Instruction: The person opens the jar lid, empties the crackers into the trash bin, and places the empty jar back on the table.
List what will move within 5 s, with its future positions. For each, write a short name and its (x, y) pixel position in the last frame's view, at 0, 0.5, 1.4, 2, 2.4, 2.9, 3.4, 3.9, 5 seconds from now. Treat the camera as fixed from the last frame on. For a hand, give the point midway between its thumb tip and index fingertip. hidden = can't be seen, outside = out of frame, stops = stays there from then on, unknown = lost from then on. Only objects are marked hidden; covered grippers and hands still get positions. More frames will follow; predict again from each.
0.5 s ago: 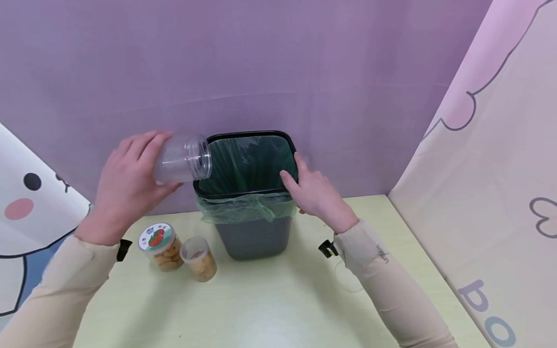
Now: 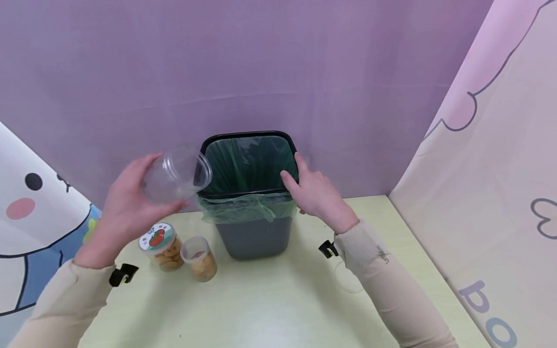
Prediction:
wide clear plastic jar: (177, 175) (170, 202) (197, 256) (221, 267) (236, 271) (262, 271) (278, 272) (284, 275) (283, 276)
left hand: (173, 181) (170, 208) (200, 260) (222, 273) (239, 276) (263, 276) (278, 277) (284, 278) (268, 276)

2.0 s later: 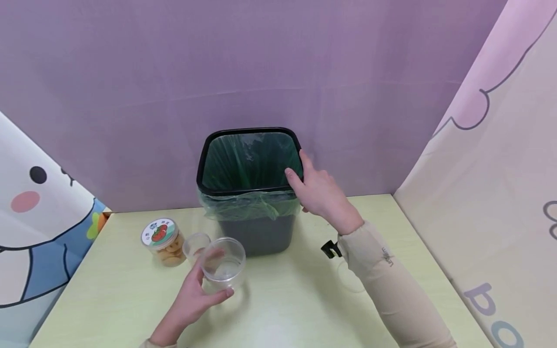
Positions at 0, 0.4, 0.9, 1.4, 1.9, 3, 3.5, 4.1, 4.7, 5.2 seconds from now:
wide clear plastic jar: (223, 265) (239, 269) (264, 270) (281, 272) (287, 274) stops
left hand: (225, 270) (241, 274) (265, 274) (280, 275) (287, 276) (270, 274) (246, 271) (210, 284) (187, 271) (198, 260)

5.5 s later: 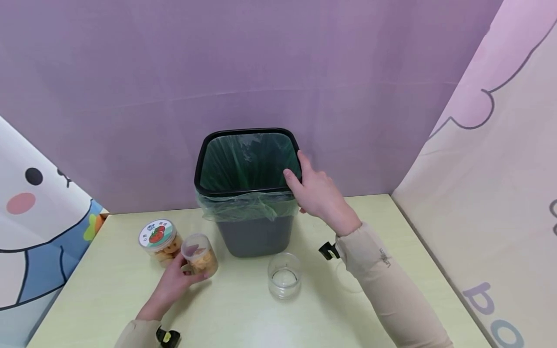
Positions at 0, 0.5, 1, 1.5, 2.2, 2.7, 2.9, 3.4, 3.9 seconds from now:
tall narrow clear cracker jar: (199, 256) (201, 257) (206, 262) (214, 269) (234, 277) (248, 278) (253, 279) (261, 278) (265, 276)
small clear screw lid: (195, 246) (196, 247) (200, 251) (211, 256) (235, 259) (259, 258) (266, 259) (276, 255) (280, 251)
left hand: (201, 260) (203, 259) (209, 267) (216, 273) (233, 284) (248, 282) (254, 283) (260, 286) (262, 295)
right hand: (290, 160) (292, 160) (297, 175) (298, 201) (284, 234) (264, 254) (261, 257) (266, 254) (270, 250)

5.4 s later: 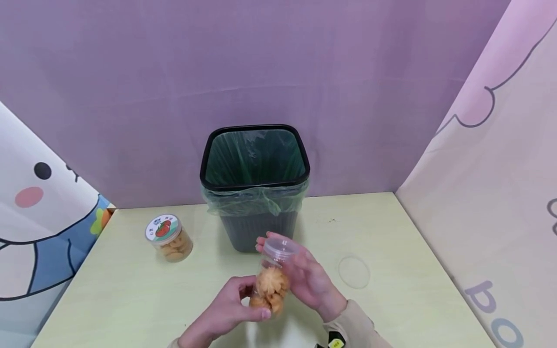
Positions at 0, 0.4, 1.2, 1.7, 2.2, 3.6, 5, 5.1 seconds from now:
tall narrow clear cracker jar: (272, 278) (265, 265) (273, 292) (277, 291) (269, 269) (270, 276) stops
small clear screw lid: (281, 248) (274, 239) (285, 257) (288, 257) (278, 241) (275, 245) (301, 240) (305, 240)
left hand: (270, 302) (265, 283) (269, 316) (272, 313) (270, 287) (271, 295) (269, 300) (267, 300)
right hand: (276, 246) (274, 242) (277, 256) (281, 248) (274, 245) (273, 241) (294, 240) (299, 239)

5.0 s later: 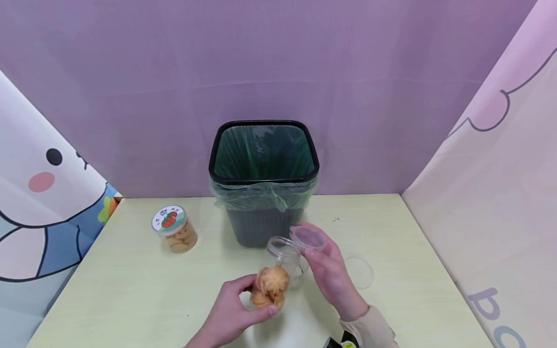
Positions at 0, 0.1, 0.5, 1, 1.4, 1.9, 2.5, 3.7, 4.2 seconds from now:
tall narrow clear cracker jar: (273, 276) (272, 276) (268, 274) (268, 274) (270, 275) (270, 274) (266, 273) (263, 272) (257, 268)
small clear screw lid: (309, 238) (313, 238) (323, 239) (323, 254) (323, 263) (322, 267) stops
left hand: (273, 296) (271, 296) (268, 295) (268, 294) (268, 295) (269, 295) (265, 291) (262, 289) (257, 285)
right hand: (301, 238) (305, 237) (316, 239) (317, 252) (317, 261) (319, 260) (327, 247) (311, 156) (303, 152)

